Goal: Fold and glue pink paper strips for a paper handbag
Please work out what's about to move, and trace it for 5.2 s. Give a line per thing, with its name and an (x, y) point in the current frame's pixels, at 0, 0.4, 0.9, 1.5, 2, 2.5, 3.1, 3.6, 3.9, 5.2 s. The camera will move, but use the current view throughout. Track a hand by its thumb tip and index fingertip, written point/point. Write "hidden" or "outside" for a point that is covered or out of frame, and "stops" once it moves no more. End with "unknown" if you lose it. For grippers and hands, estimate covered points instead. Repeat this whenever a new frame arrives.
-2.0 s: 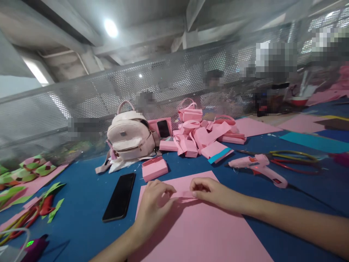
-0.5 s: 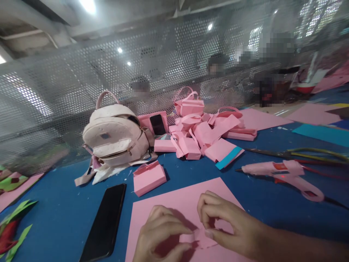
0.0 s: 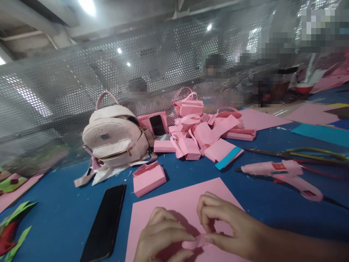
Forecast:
pink paper strip: (198, 242) (199, 243) (199, 246) (200, 250) (199, 249) (202, 247) (206, 257) (205, 251) (205, 250) (198, 233)
left hand: (194, 255)/(196, 238) (198, 255)/(197, 240) (203, 261)/(199, 245) outside/(201, 246) outside/(200, 249) (194, 247)/(195, 250) (185, 244)/outside (187, 239)/outside (188, 239)/(195, 260) (181, 237)/(186, 250)
right hand: (203, 236)/(216, 235) (205, 235)/(216, 236) (203, 243)/(216, 241) (207, 261)/(212, 251) (203, 254)/(213, 248) (206, 246)/(214, 246) (213, 245)/(227, 261) (213, 242)/(228, 258) (211, 243)/(226, 258) (212, 238)/(211, 249)

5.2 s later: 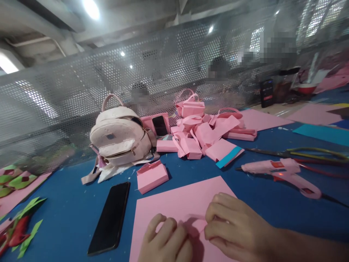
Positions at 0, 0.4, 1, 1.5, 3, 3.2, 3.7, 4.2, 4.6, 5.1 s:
pink paper strip: (198, 225) (193, 223) (193, 224) (196, 239) (190, 241) (190, 241) (190, 245) (193, 245) (191, 244) (195, 244)
right hand: (211, 229)/(210, 239) (211, 229)/(207, 239) (209, 225)/(196, 210) (204, 240)/(209, 236) (207, 255)/(208, 256) (208, 257)/(208, 257) stops

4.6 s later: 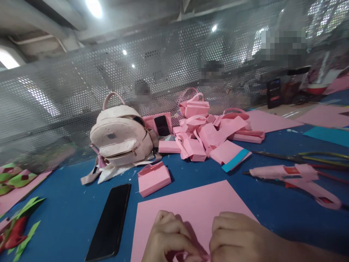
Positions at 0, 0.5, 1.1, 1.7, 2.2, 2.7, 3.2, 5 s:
pink paper strip: (197, 258) (203, 257) (202, 255) (201, 236) (204, 229) (201, 222) (196, 220) outside
left hand: outside/(206, 261) outside/(208, 261) (206, 254)/(197, 257) outside/(200, 227) (187, 227)/(197, 229) (188, 222)/(192, 228) (186, 218)/(183, 240) outside
right hand: outside outside outside (217, 236)/(212, 230) (214, 222)/(209, 224) (212, 213)/(207, 216) (207, 208)/(212, 214) unknown

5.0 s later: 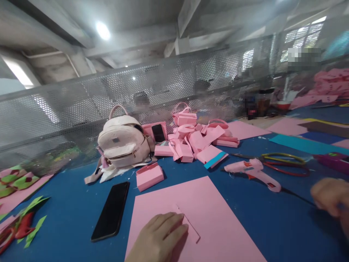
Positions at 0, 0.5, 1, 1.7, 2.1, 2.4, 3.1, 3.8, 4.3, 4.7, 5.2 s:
pink paper strip: (188, 224) (188, 224) (186, 222) (184, 224) stops
pink hot glue gun: (252, 169) (230, 178) (204, 188) (186, 188) (185, 188) (185, 189) (186, 193) (192, 197) (195, 200) (197, 204) (197, 204)
left hand: (182, 240)/(188, 224) (179, 237)/(190, 227) (176, 236)/(185, 224) (175, 239)/(184, 227) outside/(193, 250) (183, 259)/(191, 245) (176, 243)/(186, 236) (179, 245)/(188, 238) (179, 246)/(189, 239) stops

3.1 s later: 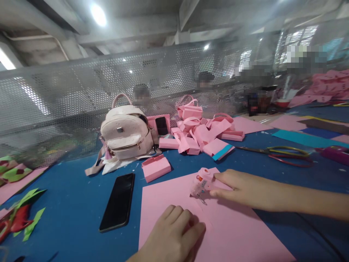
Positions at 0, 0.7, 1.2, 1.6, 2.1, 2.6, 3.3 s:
pink hot glue gun: (204, 182) (209, 187) (213, 190) (215, 194) (216, 194) (217, 197) (222, 204)
left hand: (195, 231)/(205, 224) (199, 233)/(208, 226) (200, 234)/(210, 226) (201, 234)/(210, 226) (203, 235)/(210, 226) (202, 236)/(210, 227) (203, 238)/(212, 230)
right hand: (209, 190)/(202, 194) (214, 195)/(221, 199) (220, 200)/(232, 206) (224, 202)/(234, 208) (225, 204)/(232, 207) (226, 205)/(233, 208) (231, 210)/(241, 217)

